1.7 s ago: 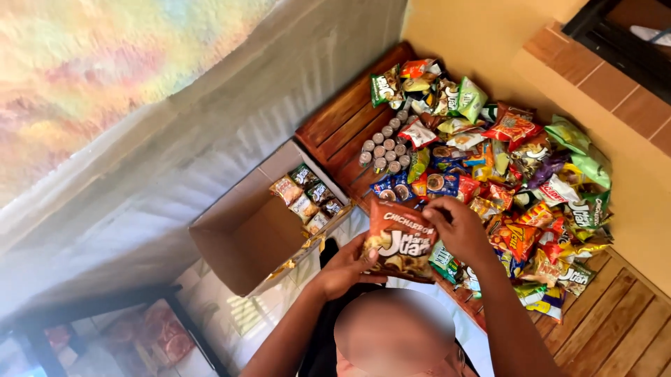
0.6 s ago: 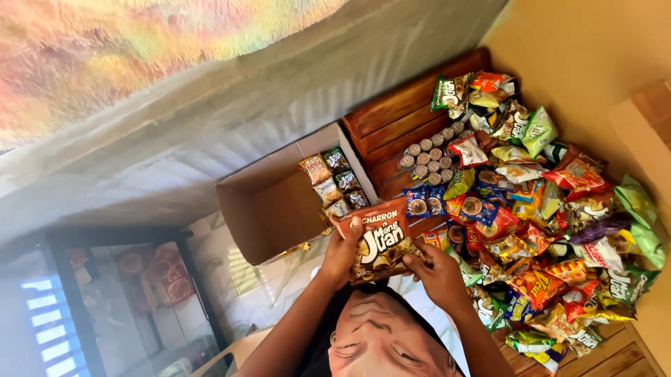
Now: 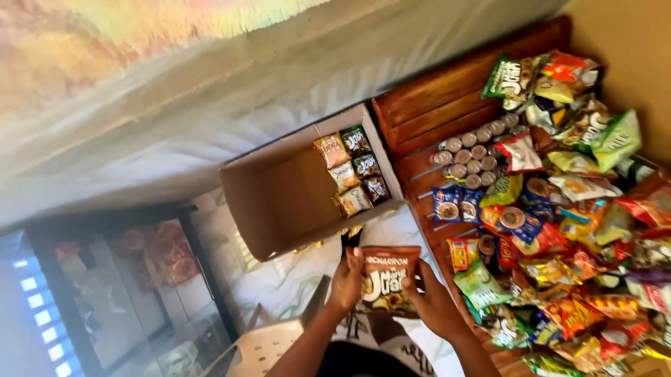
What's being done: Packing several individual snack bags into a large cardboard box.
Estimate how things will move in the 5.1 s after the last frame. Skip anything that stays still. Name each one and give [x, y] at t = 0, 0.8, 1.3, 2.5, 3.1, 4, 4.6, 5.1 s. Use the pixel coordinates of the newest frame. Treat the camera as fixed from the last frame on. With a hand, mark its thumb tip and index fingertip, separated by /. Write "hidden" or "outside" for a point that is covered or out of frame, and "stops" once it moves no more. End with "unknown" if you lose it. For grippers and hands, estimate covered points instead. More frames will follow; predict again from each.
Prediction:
brown Mang Juan chicharron bag: [388, 280] [380, 193] [390, 188] [403, 200] [366, 211] stops
green Mang Juan chicharron bag: [583, 126] [583, 126] [583, 126] [583, 126] [583, 126] [583, 126] [577, 135] [580, 157]
left hand: [354, 248]/[363, 259] [366, 173]/[369, 177] [387, 178]/[385, 174] [373, 209]/[358, 208] [350, 237]/[350, 242] [453, 198]/[449, 200] [522, 159]/[518, 160] [508, 181]/[508, 177]
right hand: [405, 277]/[403, 264] [401, 183]/[397, 186] [390, 190]/[407, 175] [388, 201]/[388, 201] [386, 231]/[384, 227] [482, 233]/[478, 235] [522, 170]/[530, 163] [519, 193]/[516, 191]

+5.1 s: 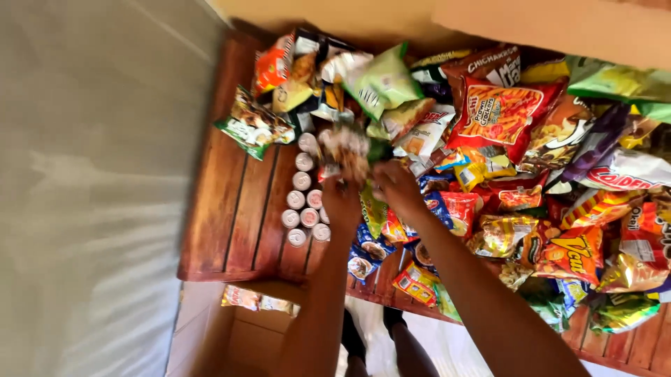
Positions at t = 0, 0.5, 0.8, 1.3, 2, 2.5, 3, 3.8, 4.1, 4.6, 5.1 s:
green Mang Juan chicharron bag: [347, 153] outside outside hidden hidden hidden hidden hidden hidden hidden hidden
left hand: [353, 182]/[349, 179] outside outside outside outside outside outside outside outside unknown
right hand: [377, 177]/[375, 170] outside/[437, 371] outside outside outside outside outside outside outside unknown

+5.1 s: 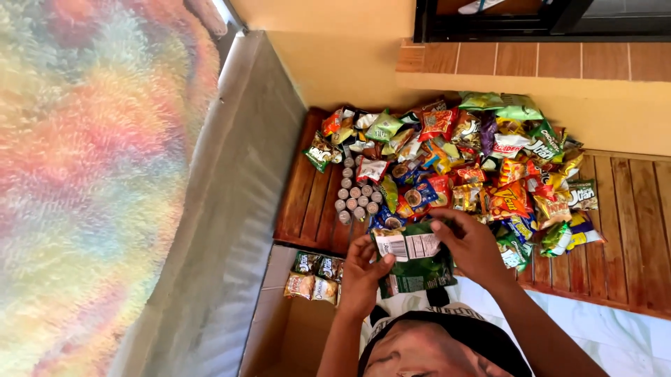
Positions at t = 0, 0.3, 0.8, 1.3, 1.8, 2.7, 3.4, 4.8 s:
green Mang Juan chicharron bag: [413, 258] [413, 254] [420, 258] [420, 248] [420, 261] [434, 259] [447, 244] [385, 286]
left hand: [390, 257]/[378, 236] [383, 251]/[376, 241] [371, 247]/[371, 254] [358, 258]/[350, 244] [424, 292]/[415, 246] [408, 253]/[406, 239] [390, 219]/[407, 228] [370, 282]/[364, 284]
right hand: [435, 225]/[435, 211] [439, 228]/[439, 218] [445, 220]/[443, 217] [447, 212]/[446, 211] [443, 216]/[444, 209] [447, 221]/[443, 222] [462, 227]/[455, 224] [361, 238]/[368, 233]

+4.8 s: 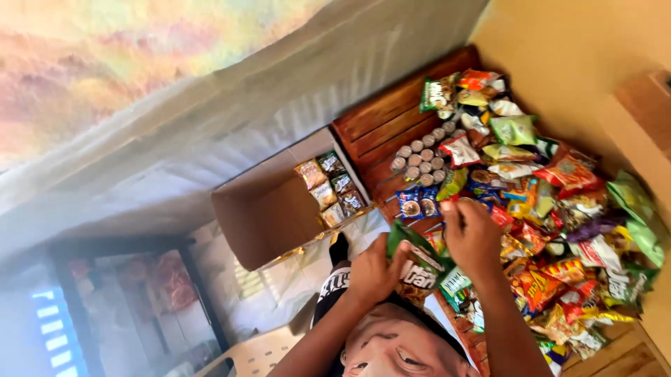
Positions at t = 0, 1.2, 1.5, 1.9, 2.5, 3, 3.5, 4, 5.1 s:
green Mang Juan chicharron bag: [417, 264] [369, 177] [366, 173] [365, 151] [364, 144] [365, 143] [321, 171] stops
red Oishi prawn crackers bag: [459, 151] [459, 151] [459, 151] [459, 151] [459, 151] [459, 151] [459, 151] [459, 151] [446, 154]
left hand: [408, 249]/[395, 243] [357, 178]/[352, 182] [354, 180]/[353, 184] [356, 165]/[358, 165] [349, 159]/[339, 153] [348, 172]/[344, 155] [345, 188]/[343, 188] [351, 212]/[351, 212] [430, 157]/[431, 157]
right hand: [441, 210]/[446, 212] [379, 174]/[382, 178] [377, 173]/[379, 178] [371, 160]/[373, 166] [366, 157]/[372, 152] [363, 159]/[361, 148] [358, 189]/[359, 185] [375, 215]/[374, 212] [436, 164]/[453, 157]

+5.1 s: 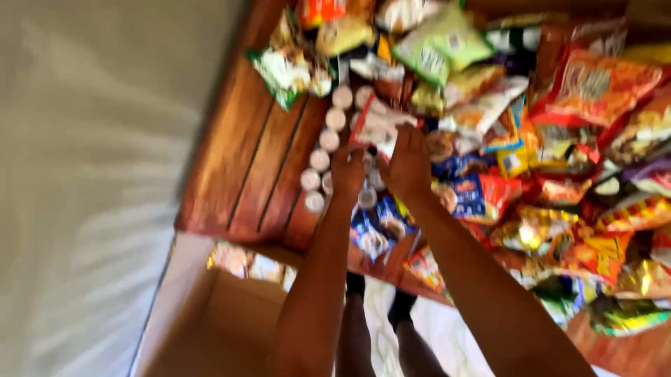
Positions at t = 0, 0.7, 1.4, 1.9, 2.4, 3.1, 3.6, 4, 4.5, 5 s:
red Oishi prawn crackers bag: [382, 126] [393, 229] outside outside outside outside outside outside outside outside
left hand: [362, 155]/[364, 151] [375, 217]/[371, 204] outside outside outside outside outside outside outside outside
right hand: [380, 159]/[397, 126] [430, 252]/[418, 240] outside outside outside outside outside outside outside outside

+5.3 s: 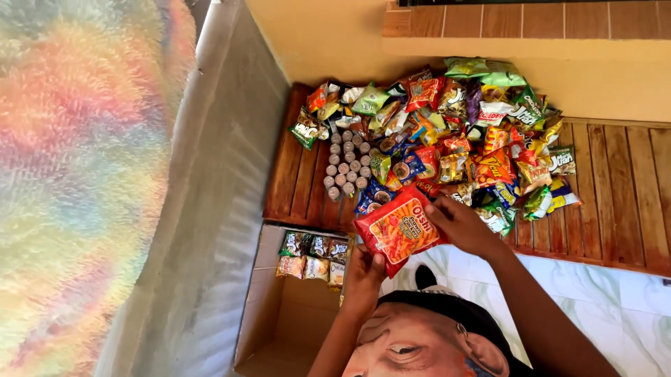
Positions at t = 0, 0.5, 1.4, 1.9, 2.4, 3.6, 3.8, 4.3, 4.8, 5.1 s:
red Oishi prawn crackers bag: [402, 229] [406, 237] [452, 249] [480, 229] [481, 240] [447, 238] [447, 238] [459, 234] [447, 246] [422, 245]
left hand: [379, 253]/[379, 248] [362, 243]/[378, 242] [406, 238]/[413, 249] [506, 273]/[473, 233] [475, 268]/[459, 240] [399, 243]/[413, 236] [397, 235]/[415, 232] [482, 266]/[435, 224] [464, 276]/[444, 235] [434, 271]/[415, 235]
right hand: [430, 206]/[433, 212] [433, 220]/[431, 230] [474, 210]/[470, 220] [489, 195]/[476, 197] [496, 213]/[495, 189] [477, 206]/[465, 214] [477, 212]/[462, 217] [468, 209]/[461, 211] [434, 230]/[428, 210] [419, 201]/[414, 199]

